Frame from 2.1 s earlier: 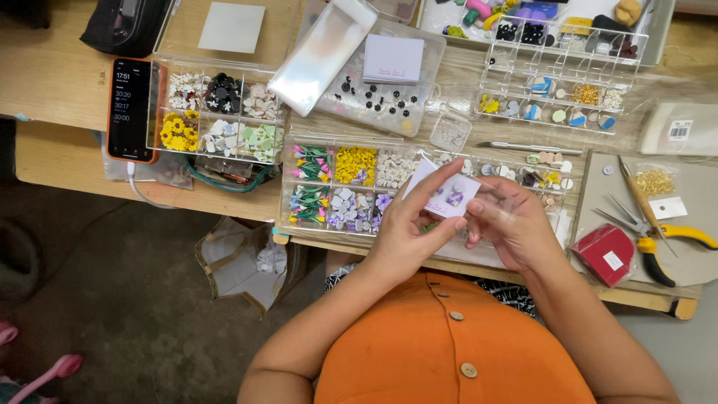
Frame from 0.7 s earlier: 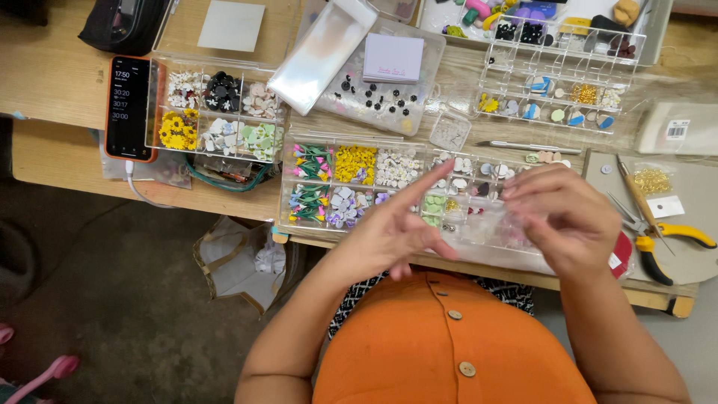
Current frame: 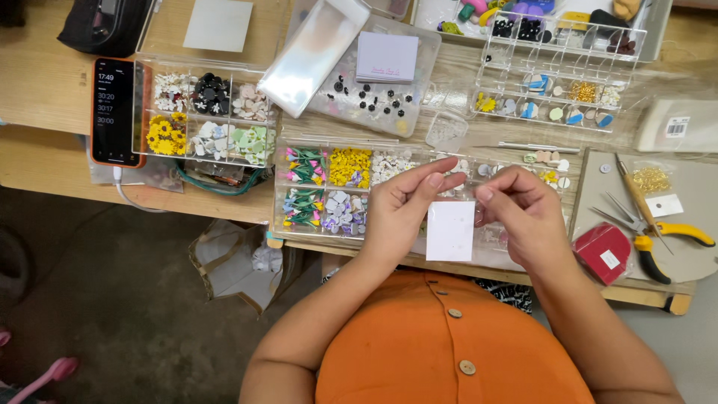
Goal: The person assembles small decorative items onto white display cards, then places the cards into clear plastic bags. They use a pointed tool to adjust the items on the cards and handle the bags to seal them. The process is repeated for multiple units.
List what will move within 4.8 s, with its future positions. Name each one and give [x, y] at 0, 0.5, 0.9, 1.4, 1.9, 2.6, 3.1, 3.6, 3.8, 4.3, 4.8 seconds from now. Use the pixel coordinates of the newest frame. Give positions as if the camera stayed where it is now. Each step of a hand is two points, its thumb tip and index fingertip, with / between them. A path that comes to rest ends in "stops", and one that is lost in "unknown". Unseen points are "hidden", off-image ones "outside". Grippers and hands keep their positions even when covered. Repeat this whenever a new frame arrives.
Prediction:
purple earring card in clear bag: [451, 228] [458, 247] [529, 293] [646, 393] [654, 348] [675, 363] [664, 361] [639, 355] [645, 363] [667, 383] [688, 362]
left hand: [437, 176]/[451, 157] [464, 203]/[477, 177] [563, 258]/[597, 241] [702, 375]/outside [693, 314]/outside outside [701, 326]/outside [683, 342]/[695, 326] [683, 342]/[681, 327] [686, 336]/[666, 358] [710, 353]/[694, 337]
right hand: [482, 190]/[484, 192] [483, 176]/[488, 170] [599, 233]/[602, 235] outside outside [668, 363]/[707, 381] [685, 364]/[686, 357] [669, 348]/[669, 338] [677, 347]/[679, 339] [708, 372]/[708, 368] outside

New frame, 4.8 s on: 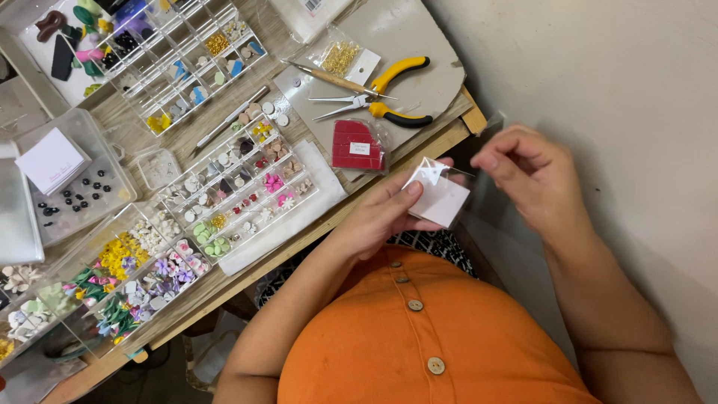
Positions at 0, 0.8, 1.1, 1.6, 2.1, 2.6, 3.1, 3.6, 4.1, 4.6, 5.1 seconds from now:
purple earring card in clear bag: [439, 195] [428, 183] [427, 184] [426, 185] [423, 185] [422, 186] [421, 186] [425, 196] [438, 202] [427, 183] [422, 192]
left hand: [422, 181]/[447, 164] [417, 182]/[435, 147] [417, 182]/[434, 148] [417, 185]/[432, 148] [416, 186]/[431, 149] [416, 186]/[431, 149] [412, 185]/[428, 150] [412, 192]/[438, 162] [400, 180]/[428, 174] [401, 183]/[397, 179] [387, 177]/[389, 181]
right hand: [480, 152]/[478, 158] [454, 182]/[459, 185] [453, 183]/[458, 186] [453, 184]/[457, 186] [451, 184]/[456, 185] [448, 184]/[460, 186] [443, 193]/[473, 181] [477, 156]/[488, 136] [459, 177]/[457, 180] [468, 171]/[462, 157] [459, 179]/[457, 177]

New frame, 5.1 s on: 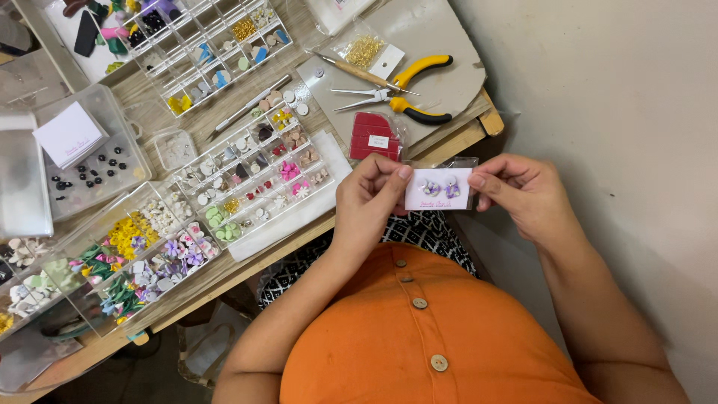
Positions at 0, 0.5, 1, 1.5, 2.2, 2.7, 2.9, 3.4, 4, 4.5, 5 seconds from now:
purple earring card in clear bag: [439, 187] [419, 196] [293, 233] [104, 339] [84, 321] [91, 305] [98, 296] [75, 304] outside outside outside
left hand: [407, 170]/[407, 175] [383, 179]/[384, 188] [245, 230]/[255, 232] [96, 361]/[55, 336] [90, 346]/[43, 314] [84, 335]/[33, 308] [95, 328]/[32, 299] [81, 323]/[23, 304] outside outside outside
right hand: [475, 177]/[473, 176] [455, 179]/[454, 178] [334, 203]/[336, 196] [141, 294]/[127, 274] [114, 283]/[106, 262] [126, 258]/[130, 247] [138, 247]/[141, 239] [112, 261]/[113, 250] outside outside outside

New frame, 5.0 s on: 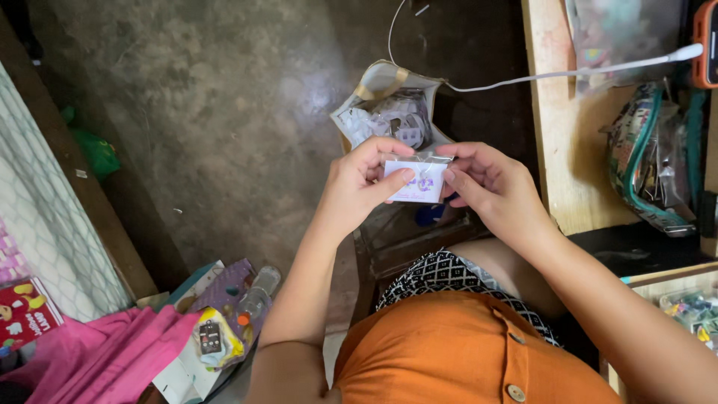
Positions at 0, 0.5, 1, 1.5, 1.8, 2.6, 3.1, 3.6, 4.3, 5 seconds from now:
purple earring card in clear bag: [415, 180] [385, 145] hidden hidden hidden hidden hidden hidden hidden hidden
white tote bag with tan handles: [388, 110] [388, 110] [392, 123] [391, 132] [409, 178] [453, 192] stops
left hand: [409, 174]/[407, 152] [354, 135]/[344, 127] [420, 199]/[416, 188] [424, 217]/[421, 218] [429, 233]/[428, 233] [674, 389]/[666, 374] outside outside outside outside
right hand: [446, 177]/[437, 153] [442, 146]/[438, 126] [425, 182]/[417, 171] [439, 198]/[434, 185] [449, 199]/[448, 193] outside/[687, 373] outside outside outside outside

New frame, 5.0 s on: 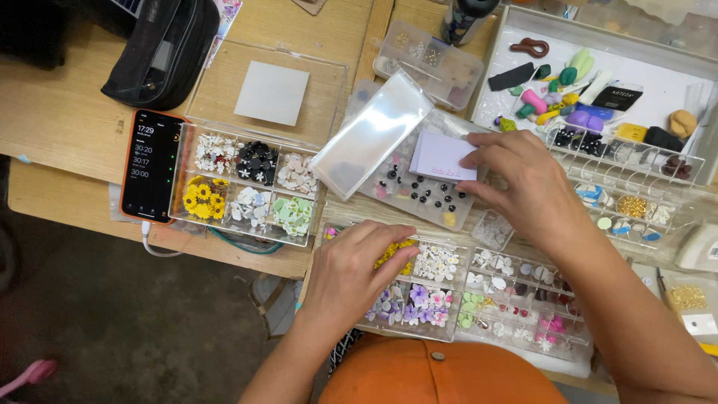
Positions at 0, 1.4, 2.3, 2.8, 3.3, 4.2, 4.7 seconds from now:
blank white display card: [447, 156] [595, 347] [688, 397] [675, 388] [675, 388] [684, 395] [647, 375]
wooden-handled needle tool: [669, 305] [709, 325] outside outside outside outside outside
left hand: [413, 249]/[414, 234] [586, 350]/[571, 341] [669, 393]/[657, 373] outside/[654, 395] [633, 403]/[657, 395] outside [596, 396]/[652, 393]
right hand: [461, 182]/[468, 165] [695, 355]/[709, 345] outside [707, 388]/[671, 374] [699, 389]/[665, 376] outside/[700, 403] outside/[678, 393]

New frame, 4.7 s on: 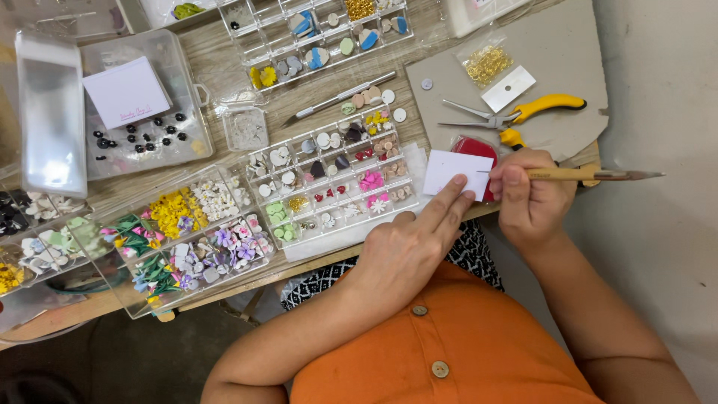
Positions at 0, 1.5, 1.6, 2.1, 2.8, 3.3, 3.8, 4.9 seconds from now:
blank white display card: [458, 175] [468, 176] [463, 176] [354, 224] [204, 291] [125, 320] [115, 324] [94, 301]
wooden-handled needle tool: [564, 174] [525, 120] [506, 108] [477, 99] [484, 100] stops
left hand: [428, 227]/[468, 191] [460, 175]/[444, 137] [462, 180]/[430, 132] [460, 219]/[448, 214] [199, 307]/[189, 311] [112, 338]/[115, 334] [102, 338]/[105, 330] [90, 320]/[82, 301]
right hand: [515, 166]/[494, 174] [519, 120]/[528, 127] [510, 112]/[518, 97] [489, 109]/[492, 93] [297, 189]/[295, 182] [184, 265]/[181, 262] [155, 297]/[161, 288] [149, 298]/[143, 297]

